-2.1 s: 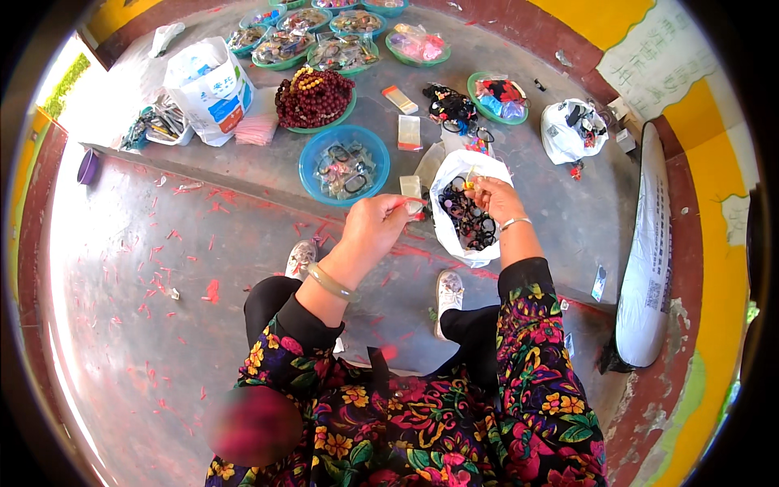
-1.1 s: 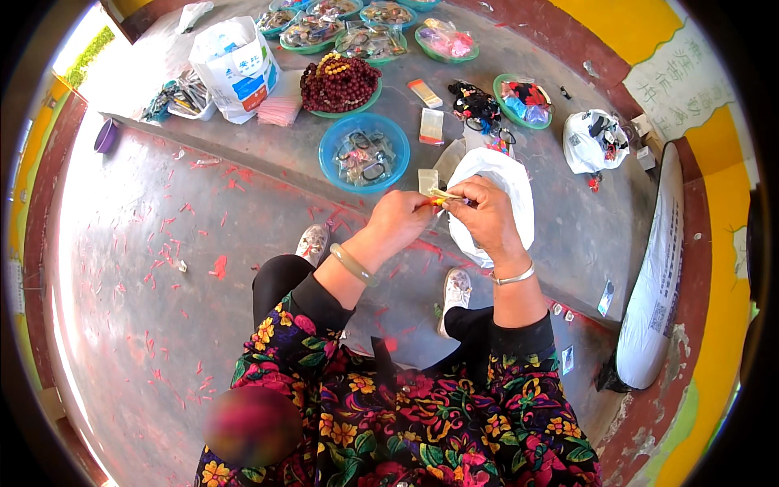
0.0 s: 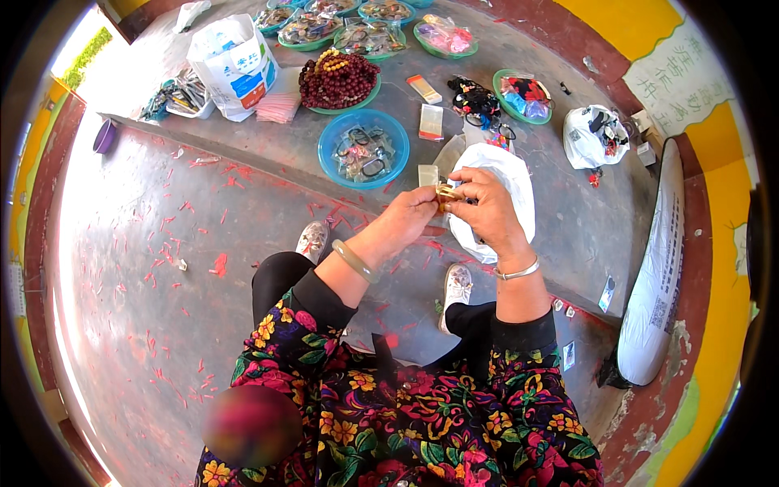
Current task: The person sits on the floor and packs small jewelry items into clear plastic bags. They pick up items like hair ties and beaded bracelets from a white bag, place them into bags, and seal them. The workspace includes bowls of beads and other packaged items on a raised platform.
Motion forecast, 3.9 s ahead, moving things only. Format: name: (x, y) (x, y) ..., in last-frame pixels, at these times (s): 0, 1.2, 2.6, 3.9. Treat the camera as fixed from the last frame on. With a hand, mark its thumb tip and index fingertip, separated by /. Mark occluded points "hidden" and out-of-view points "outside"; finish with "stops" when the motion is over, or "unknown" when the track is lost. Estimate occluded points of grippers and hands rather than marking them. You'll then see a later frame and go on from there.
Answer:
left hand: (439, 201)/(454, 199) (441, 203)/(453, 199) (432, 191)/(450, 184) (430, 190)/(447, 178)

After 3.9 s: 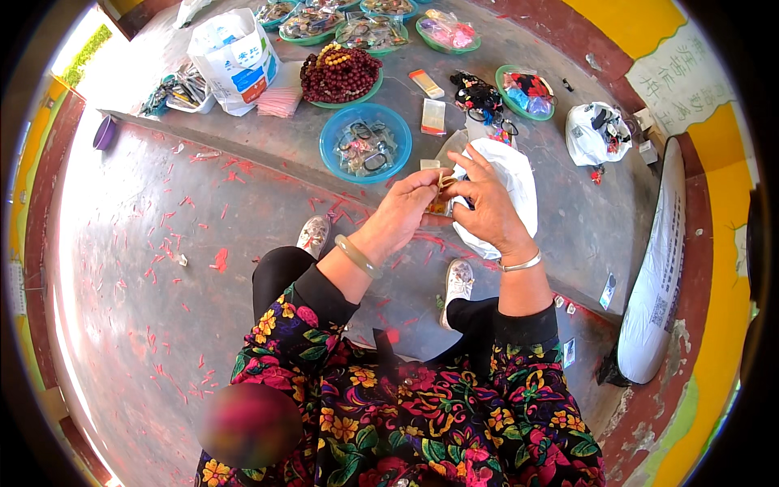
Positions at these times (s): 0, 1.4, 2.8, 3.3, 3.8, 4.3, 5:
small clear plastic bag: (439, 201) (430, 173) (434, 192) (426, 180) (436, 183) stops
hair tie with yellow ornament: (442, 194) (449, 177) (442, 188) (431, 179) stops
right hand: (460, 203)/(447, 198) (474, 185)/(460, 181) (466, 183)/(452, 187) (469, 182)/(449, 183) (460, 192)/(446, 193) (462, 192)/(444, 189) (456, 196)/(438, 191)

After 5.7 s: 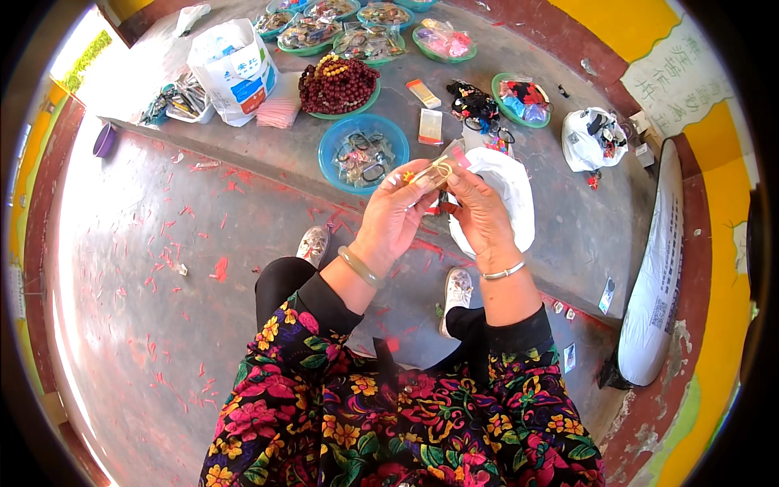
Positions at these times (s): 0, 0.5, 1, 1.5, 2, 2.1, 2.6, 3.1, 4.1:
small clear plastic bag: (435, 169) (459, 177) (447, 185) (447, 179) (445, 181) (444, 180) (441, 177) (443, 175) (427, 178)
hair tie with yellow ornament: (426, 173) (453, 187) (446, 194) (442, 190) (443, 191) (442, 190) (439, 187) (441, 186) (430, 187)
red adhesive backing strip: (461, 156) (476, 159) (455, 160) (456, 159) (451, 160) (449, 158) (447, 152) (449, 149) (422, 153)
left hand: (424, 179)/(428, 161) (434, 187)/(432, 169) (432, 186)/(439, 185) (428, 184)/(434, 183) (433, 189)/(439, 187) (430, 186)/(437, 186) (425, 182)/(432, 182) (423, 186)/(428, 185) (422, 182)/(426, 178)
right hand: (455, 176)/(447, 166) (468, 174)/(462, 167) (456, 178)/(450, 174) (464, 176)/(455, 174) (461, 176)/(453, 177) (459, 177)/(451, 176) (457, 179)/(452, 178) (459, 176)/(456, 175) (443, 187)/(438, 186)

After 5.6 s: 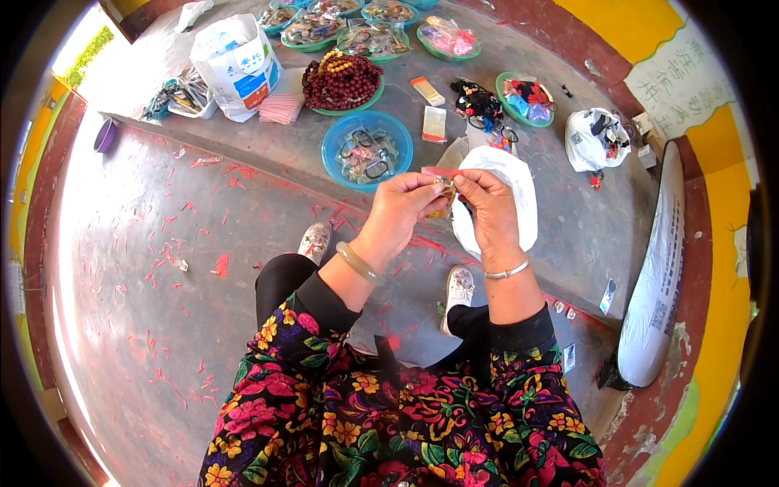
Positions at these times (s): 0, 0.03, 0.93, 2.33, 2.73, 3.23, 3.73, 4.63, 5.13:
small clear plastic bag: (441, 192) (440, 192) (443, 191) hidden (445, 201) (434, 186) (380, 149) (391, 157) (417, 174)
hair tie with yellow ornament: (443, 197) (443, 197) (444, 194) hidden hidden (434, 189) (379, 153) (391, 158) (413, 174)
red adhesive backing strip: (439, 172) (439, 172) (442, 171) hidden hidden (462, 176) (434, 197) hidden hidden
left hand: (437, 184)/(441, 181) (436, 184)/(441, 180) (431, 177)/(440, 176) (432, 196)/(446, 183) (435, 196)/(444, 186) (429, 181)/(439, 182) (363, 139)/(375, 137) (379, 144)/(390, 143) (401, 156)/(413, 156)
right hand: (459, 177)/(455, 175) (460, 177)/(456, 175) (463, 175)/(456, 171) (448, 191)/(449, 190) (452, 190)/(455, 188) (476, 177)/(473, 173) (447, 199)/(444, 192) (410, 248)/(400, 226) (451, 177)/(447, 163)

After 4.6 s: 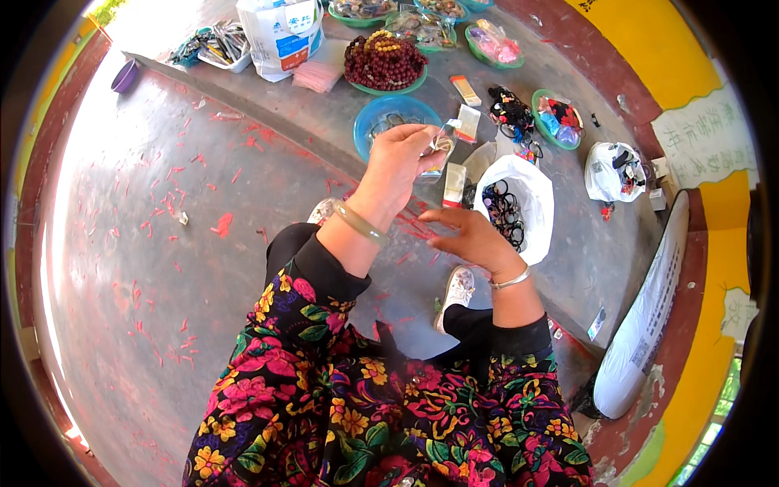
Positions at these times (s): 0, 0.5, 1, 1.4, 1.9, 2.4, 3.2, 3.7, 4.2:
small clear plastic bag: (441, 146) (462, 169) (479, 192) (476, 197) (473, 200) (475, 200) (474, 197) stops
hair tie with yellow ornament: (441, 147) (458, 168) (480, 192) (474, 199) stops
left hand: (432, 131)/(441, 133) (450, 147)/(461, 151) (473, 174)/(483, 174) (474, 177)/(481, 177) (469, 175)/(481, 178) (473, 170)/(479, 176) (475, 174)/(482, 177) (475, 172)/(483, 178) (473, 168)/(481, 174)
right hand: (436, 239)/(430, 216) (492, 179)/(488, 165) (498, 183)/(496, 178) (490, 188)/(489, 180) (495, 193)/(493, 183) (497, 192)/(491, 185) (491, 185)/(490, 179) (501, 182)/(493, 189) (494, 185)/(493, 183)

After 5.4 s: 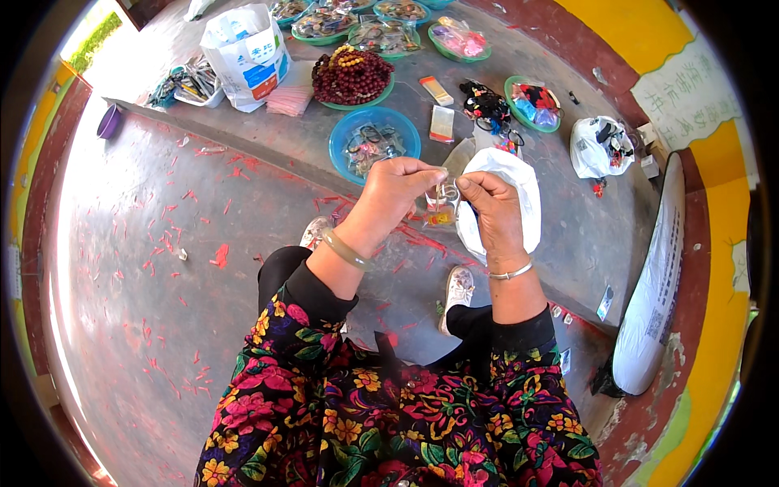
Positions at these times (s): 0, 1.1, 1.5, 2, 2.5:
small clear plastic bag: (442, 202) (470, 198) (473, 199) (466, 198) (463, 188)
hair tie with yellow ornament: (442, 207) (469, 200) (470, 203) (465, 201) (463, 190)
left hand: (438, 170)/(441, 175) (460, 206)/(462, 205) stops
right hand: (462, 180)/(459, 183) (485, 173)/(479, 169) (490, 175)/(486, 171) (475, 175)/(471, 174) (479, 169)/(471, 170)

